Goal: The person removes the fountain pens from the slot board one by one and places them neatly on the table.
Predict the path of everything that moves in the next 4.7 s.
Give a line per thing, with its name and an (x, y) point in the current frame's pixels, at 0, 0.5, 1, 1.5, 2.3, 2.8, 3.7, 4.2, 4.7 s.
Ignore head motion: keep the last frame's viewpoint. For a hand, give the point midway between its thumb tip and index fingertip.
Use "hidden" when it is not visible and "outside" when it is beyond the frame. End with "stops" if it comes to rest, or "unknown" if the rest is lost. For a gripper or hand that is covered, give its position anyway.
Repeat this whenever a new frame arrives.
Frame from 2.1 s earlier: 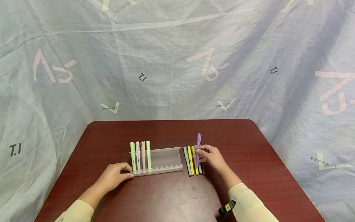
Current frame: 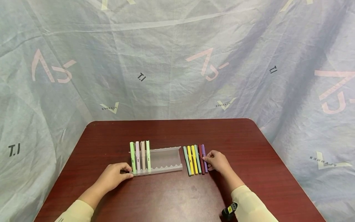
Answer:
pale mint green fountain pen: (148, 155) (148, 155) (148, 155) (148, 155) (148, 155) (148, 155) (150, 154) (153, 154) (160, 155)
right hand: (207, 159) (207, 156) (197, 148) (176, 153) (156, 157) (150, 159) (150, 158) (153, 156) (160, 158)

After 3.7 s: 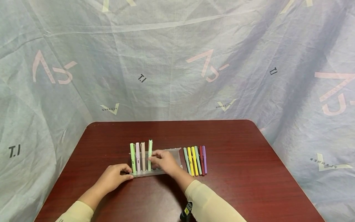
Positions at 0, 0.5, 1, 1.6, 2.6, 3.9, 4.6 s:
pale mint green fountain pen: (150, 155) (153, 155) (160, 157) (170, 154) (185, 152) (207, 153) (210, 160)
right hand: (151, 159) (153, 157) (161, 159) (171, 157) (185, 154) (207, 154) (212, 161)

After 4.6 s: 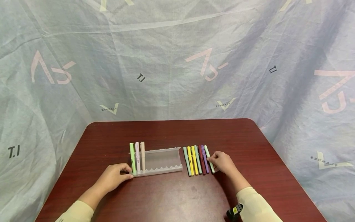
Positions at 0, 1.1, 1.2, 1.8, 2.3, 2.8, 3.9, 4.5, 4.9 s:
right hand: (211, 160) (211, 159) (212, 159) (202, 149) (181, 153) (165, 157) (144, 160) stops

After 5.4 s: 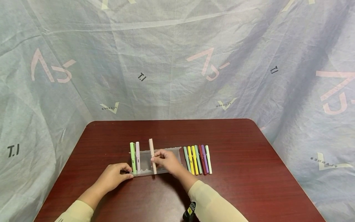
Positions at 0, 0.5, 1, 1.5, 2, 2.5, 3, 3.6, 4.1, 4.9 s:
beige fountain pen: (153, 156) (160, 156) (171, 154) (182, 153) (192, 151) (204, 150) (214, 153) (214, 159) stops
right hand: (153, 159) (160, 160) (172, 157) (182, 155) (192, 153) (204, 152) (213, 154) (215, 159) stops

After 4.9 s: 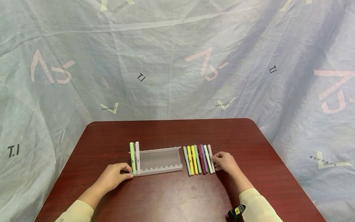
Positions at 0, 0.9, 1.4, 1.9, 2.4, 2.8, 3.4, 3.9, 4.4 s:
right hand: (214, 158) (200, 150) (182, 152) (168, 157) (156, 158) (147, 159) (140, 161) (139, 161) (140, 159)

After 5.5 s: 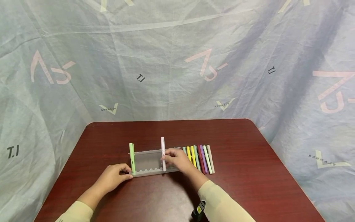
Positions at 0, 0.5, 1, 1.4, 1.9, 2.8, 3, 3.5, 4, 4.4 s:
pale pink fountain pen: (164, 154) (173, 153) (184, 151) (195, 150) (206, 150) (215, 158) stops
right hand: (164, 157) (174, 156) (184, 154) (196, 153) (206, 152) (217, 158) (216, 160) (216, 159) (216, 157) (213, 148)

